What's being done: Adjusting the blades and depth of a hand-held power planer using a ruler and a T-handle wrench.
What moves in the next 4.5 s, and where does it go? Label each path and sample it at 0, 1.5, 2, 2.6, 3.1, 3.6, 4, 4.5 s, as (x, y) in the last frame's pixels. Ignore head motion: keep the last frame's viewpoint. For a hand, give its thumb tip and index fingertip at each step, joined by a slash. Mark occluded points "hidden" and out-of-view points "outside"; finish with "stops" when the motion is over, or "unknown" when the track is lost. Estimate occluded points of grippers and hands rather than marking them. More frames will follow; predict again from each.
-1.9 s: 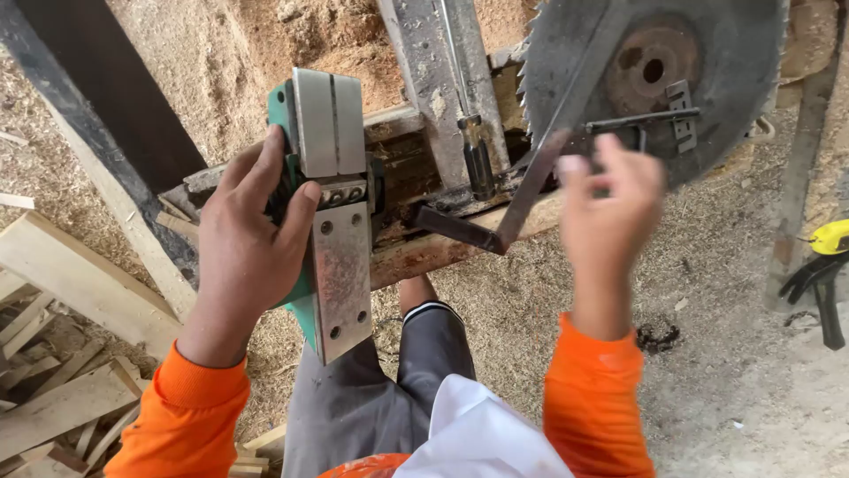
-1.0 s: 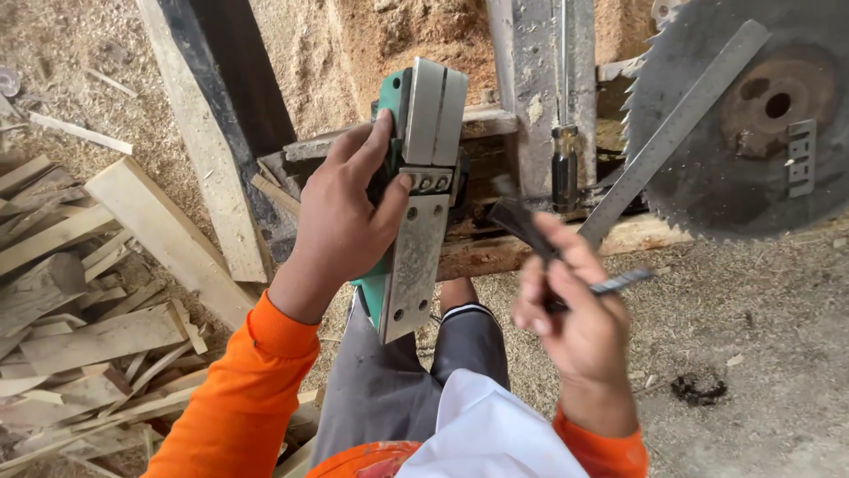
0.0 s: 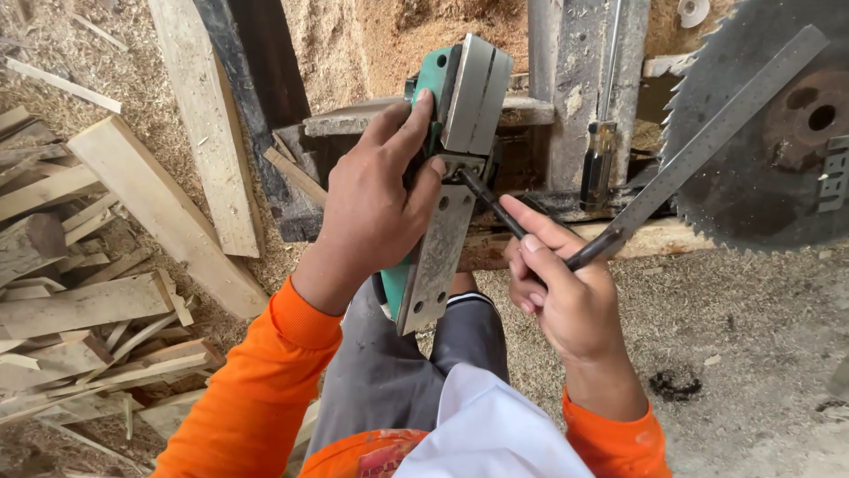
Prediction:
green power planer: (448, 190) (463, 193) (498, 201) (512, 189) (521, 186) stops
black T-handle wrench: (523, 232) (719, 257) (778, 193) stops
left hand: (436, 166)/(425, 91) (447, 175)/(443, 97) (479, 190)/(480, 106) (507, 175)/(510, 167) (513, 179)/(519, 163) (507, 178)/(525, 160) (510, 171)/(521, 156) (507, 170)/(518, 158)
right hand: (529, 243)/(509, 202) (680, 277)/(724, 235) (716, 252)/(756, 214) (541, 198)/(530, 175) (559, 192)/(543, 170) stops

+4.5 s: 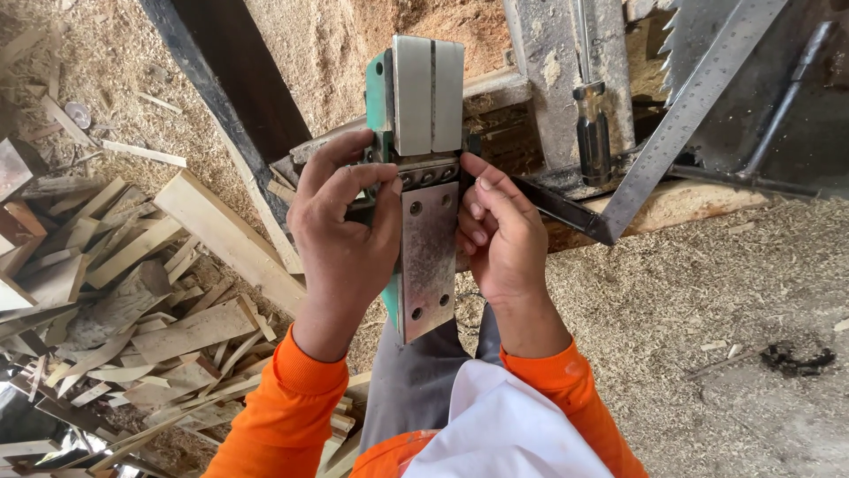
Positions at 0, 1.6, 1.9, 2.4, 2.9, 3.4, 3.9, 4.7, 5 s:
green power planer: (423, 190) (577, 363) (458, 273) (414, 243) (417, 244) (413, 242) (408, 239) (410, 232) (408, 229)
black T-handle wrench: (779, 118) hidden (608, 316) (539, 249) (525, 249) (497, 261) (503, 244) (504, 250) (515, 242)
left hand: (386, 184)/(388, 172) (578, 341)/(576, 275) (447, 251)/(429, 173) (390, 221)/(353, 130) (390, 218)/(358, 125) (390, 214)/(356, 126) (388, 215)/(353, 123) (383, 207)/(349, 120) (384, 203)/(347, 118)

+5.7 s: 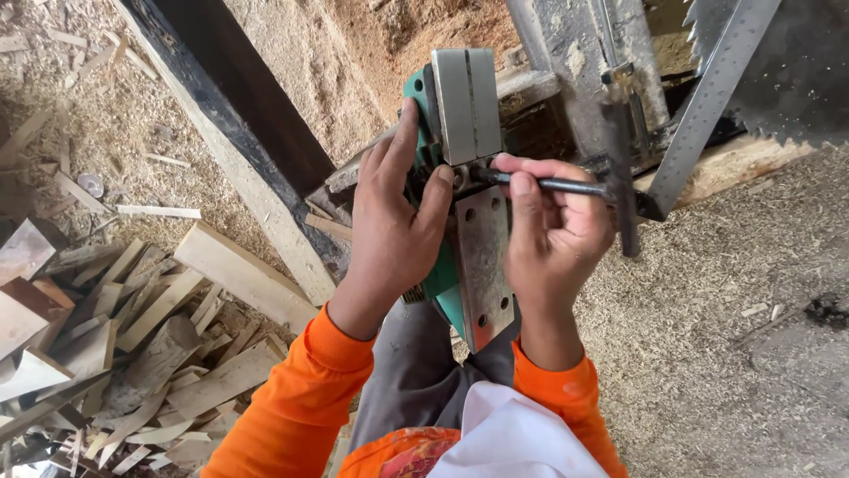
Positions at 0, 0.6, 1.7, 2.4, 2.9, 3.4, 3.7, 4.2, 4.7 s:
green power planer: (470, 197) (465, 197) (466, 192) (464, 190) (465, 193) (449, 200) (447, 201) (453, 206) (454, 205)
black T-handle wrench: (568, 186) hidden (562, 192) (529, 188) (515, 193) hidden (847, 113) (819, 111) (819, 111)
steel try square ruler with black handle: (710, 96) (710, 96) (710, 96) (710, 96) (710, 96) (710, 96) (710, 96) (715, 55) outside
left hand: (444, 173)/(404, 100) (443, 172)/(404, 100) (441, 171)/(401, 98) (438, 173)/(399, 101) (439, 172)/(399, 99) (427, 188)/(390, 105) (424, 182)/(383, 110) (430, 183)/(389, 112) (431, 184)/(391, 111)
right hand: (522, 173)/(528, 167) (510, 189)/(521, 174) (529, 177)/(537, 167) (522, 173)/(532, 168) (507, 173)/(521, 164) (679, 201)/(703, 159) (796, 136)/(804, 121) (631, 177)/(667, 180) (708, 243)/(692, 223)

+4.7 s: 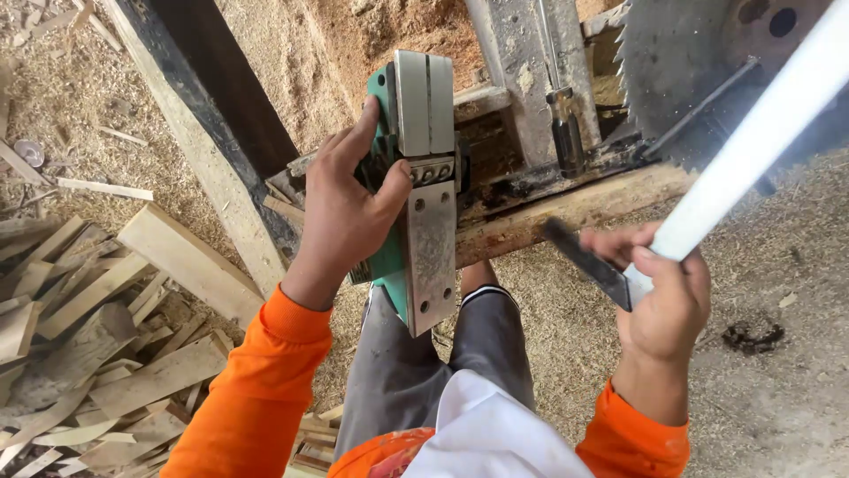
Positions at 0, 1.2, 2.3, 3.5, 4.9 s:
steel try square ruler with black handle: (756, 139) (625, 111) (590, 139) (612, 114) (604, 137)
right hand: (639, 245)/(627, 227) (511, 148)/(527, 163) (480, 152)/(495, 164) (508, 148)/(519, 171) (499, 157)/(514, 182)

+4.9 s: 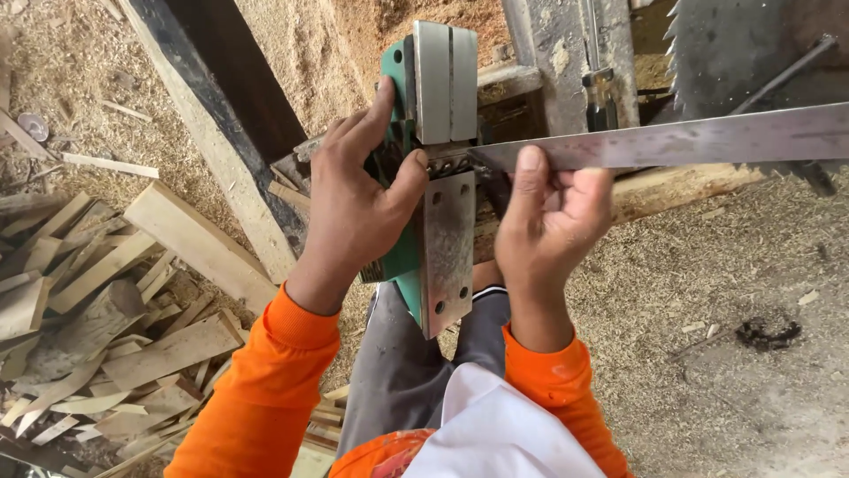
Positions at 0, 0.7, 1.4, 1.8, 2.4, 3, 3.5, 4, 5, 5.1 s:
green power planer: (438, 178) (437, 179) (439, 178) (438, 181) (433, 188) (410, 193) (413, 189) (430, 186) (435, 182) (437, 181)
steel try square ruler with black handle: (677, 143) (657, 115) (676, 111) (683, 134) (655, 123) (439, 153) (440, 160) (494, 180) (655, 152) (650, 132)
left hand: (413, 161)/(384, 81) (416, 166)/(386, 83) (412, 165)/(387, 82) (411, 168)/(384, 86) (412, 171)/(380, 90) (394, 157)/(370, 90) (408, 166)/(370, 91) (410, 159)/(377, 86) (415, 157)/(378, 82) (416, 157)/(382, 80)
right hand: (529, 154)/(543, 181) (500, 158)/(517, 177) (538, 145)/(550, 172) (537, 148)/(547, 168) (510, 166)/(534, 178) (427, 313)/(465, 214) (430, 319)/(469, 215) (480, 302)/(518, 216) (538, 185)/(550, 178) (545, 153)/(554, 156)

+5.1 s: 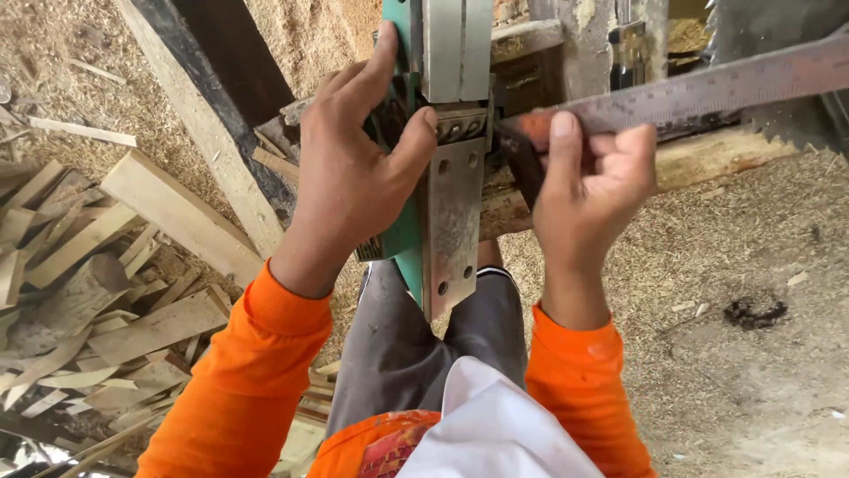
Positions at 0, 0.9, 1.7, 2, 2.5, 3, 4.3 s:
steel try square ruler with black handle: (690, 96) (690, 76) (670, 63) (681, 93) (663, 68) (459, 108) (501, 134)
right hand: (566, 117)/(576, 122) (563, 92)/(577, 106) (538, 101)/(557, 128) (530, 104)/(549, 127) (519, 109)/(538, 132) (449, 264)/(494, 140) (480, 286)/(527, 188)

